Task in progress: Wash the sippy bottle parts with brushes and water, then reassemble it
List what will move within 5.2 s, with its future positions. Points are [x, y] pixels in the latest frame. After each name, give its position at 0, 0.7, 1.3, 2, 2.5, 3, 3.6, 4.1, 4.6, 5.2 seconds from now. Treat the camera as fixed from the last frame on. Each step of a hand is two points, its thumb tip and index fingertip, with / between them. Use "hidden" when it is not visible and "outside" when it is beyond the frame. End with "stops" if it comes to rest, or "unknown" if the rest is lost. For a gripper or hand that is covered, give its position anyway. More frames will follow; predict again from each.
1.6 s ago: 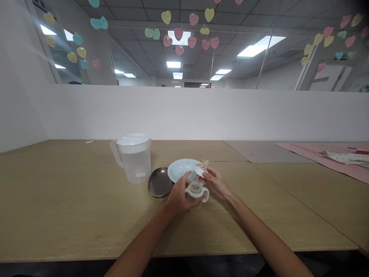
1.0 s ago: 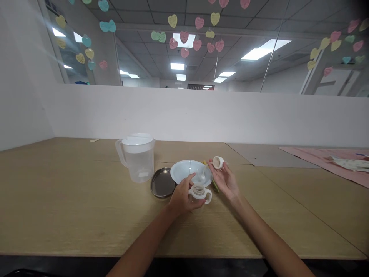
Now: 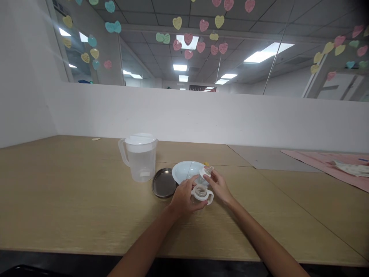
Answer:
translucent plastic pitcher with white lid: [142, 158] [142, 158] [142, 158] [141, 156] [145, 154] [148, 152] [160, 155] [161, 159] stops
white screw collar ring: [205, 174] [210, 171] [208, 175] [207, 180] [197, 183] stops
left hand: [206, 203]/[199, 177] [206, 203]/[199, 177] [206, 203]/[199, 176] [157, 165]/[131, 164] unknown
right hand: [205, 176]/[204, 169] [208, 174]/[212, 169] [206, 178]/[207, 168] [205, 180]/[205, 175] [204, 180]/[203, 178] [204, 179]/[203, 178] [205, 179]/[203, 178] [207, 178]/[205, 176] [211, 175]/[209, 174] unknown

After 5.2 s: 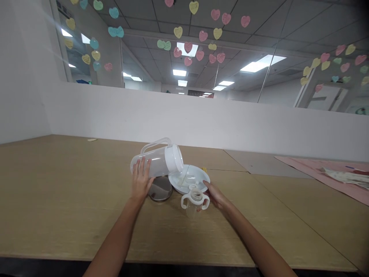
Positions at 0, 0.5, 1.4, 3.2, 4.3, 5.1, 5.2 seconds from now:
translucent plastic pitcher with white lid: [158, 162] [157, 161] [172, 164] [138, 158] stops
left hand: [156, 175]/[150, 160] [156, 175]/[148, 160] [162, 179]/[150, 163] [154, 170]/[133, 161] [184, 187]/[181, 189] [181, 183]/[182, 184] [178, 182]/[180, 182]

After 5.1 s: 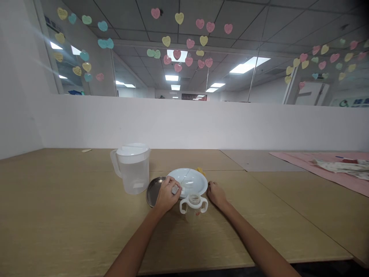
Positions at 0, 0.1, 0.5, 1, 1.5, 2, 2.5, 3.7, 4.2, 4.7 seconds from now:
yellow sponge brush with green handle: [200, 170] [200, 170] [202, 171] [206, 163] [187, 173] [186, 177] [186, 178] [196, 162] [203, 172] [203, 179]
small clear silicone spout: [174, 189] [173, 188] [167, 180] [169, 179] [171, 177] [172, 176] [171, 174] [157, 175] [161, 181] hidden
left hand: [179, 188]/[180, 189] [176, 187]/[178, 187] [171, 181]/[165, 171] [173, 178]/[164, 169] [173, 179]/[173, 180] [175, 181]/[173, 179] [170, 177]/[173, 180] [158, 175]/[159, 176] [159, 183]/[160, 185] [164, 181]/[164, 181]
right hand: [210, 187]/[209, 187] [210, 188]/[209, 187] [214, 188]/[212, 186] [216, 178]/[215, 176] [205, 185]/[203, 184] [204, 187]/[202, 186] [204, 188]/[202, 187] [212, 180]/[210, 175] [229, 171]/[229, 177] [224, 173]/[222, 179]

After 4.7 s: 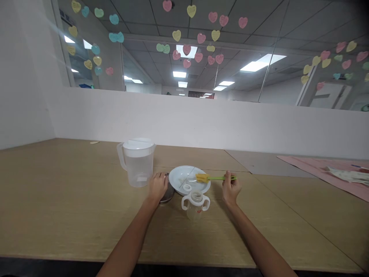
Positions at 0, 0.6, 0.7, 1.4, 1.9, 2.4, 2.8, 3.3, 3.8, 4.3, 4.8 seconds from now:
yellow sponge brush with green handle: [206, 178] [199, 179] [198, 179] [193, 179] [189, 179] [190, 176] [192, 176] [190, 177] [189, 178] [191, 176] [193, 175]
clear plastic bottle cap: [192, 179] [192, 179] [192, 179] [186, 178] [182, 177] [180, 175] [179, 175] [182, 177] [181, 177] stops
left hand: [167, 177]/[166, 177] [176, 181]/[178, 184] [176, 181]/[177, 184] [175, 180]/[177, 177] [180, 183]/[179, 172] [178, 182]/[177, 170] [178, 181]/[177, 170] [180, 183]/[180, 172] [180, 183]/[178, 172] [179, 182]/[177, 171] [178, 181]/[176, 170]

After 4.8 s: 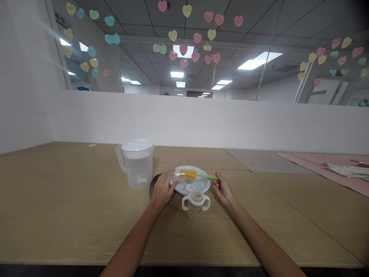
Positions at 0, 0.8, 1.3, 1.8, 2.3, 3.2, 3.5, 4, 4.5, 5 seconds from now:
yellow sponge brush with green handle: [193, 175] [195, 175] [194, 173] [194, 174] [192, 174] [191, 176] [189, 178] [198, 173] [199, 185] [199, 176]
clear plastic bottle cap: [179, 175] [178, 174] [178, 175] [178, 175] [178, 175] [164, 180] [163, 181] [163, 180] [160, 182] [160, 182]
left hand: [177, 181]/[176, 171] [177, 181]/[176, 170] [177, 181]/[176, 170] [177, 181]/[176, 170] [177, 181]/[176, 170] [158, 182]/[164, 172] [157, 185]/[164, 174] [161, 179]/[164, 169] [187, 192]/[189, 183] [184, 186]/[185, 179]
right hand: [215, 172]/[216, 176] [217, 172]/[218, 176] [217, 172]/[217, 176] [216, 172]/[217, 177] [214, 172]/[215, 176] [210, 174]/[209, 178] [211, 174]/[208, 178] [223, 169]/[217, 174] [223, 170]/[217, 179] [226, 172]/[222, 179]

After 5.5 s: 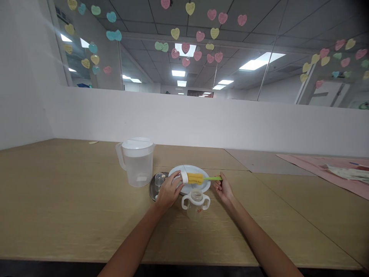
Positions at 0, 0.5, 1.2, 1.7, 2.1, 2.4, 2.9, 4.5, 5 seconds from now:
white screw collar ring: [184, 178] [184, 179] [182, 179] [176, 177] [177, 176] [176, 176] [177, 179] [184, 187] [188, 188]
yellow sponge brush with green handle: [199, 178] [197, 180] [197, 179] [189, 182] [195, 177] [196, 177] [194, 182] stops
left hand: [182, 184]/[183, 179] [182, 186]/[184, 177] [181, 184]/[181, 173] [177, 180]/[174, 173] [176, 179]/[174, 175] [176, 180]/[176, 175] [178, 180]/[178, 176] [185, 186]/[186, 187] [182, 181]/[186, 184]
right hand: [220, 171]/[219, 179] [218, 173]/[217, 178] [224, 171]/[219, 177] [215, 171]/[210, 179] [221, 170]/[215, 176] [219, 171]/[213, 178] stops

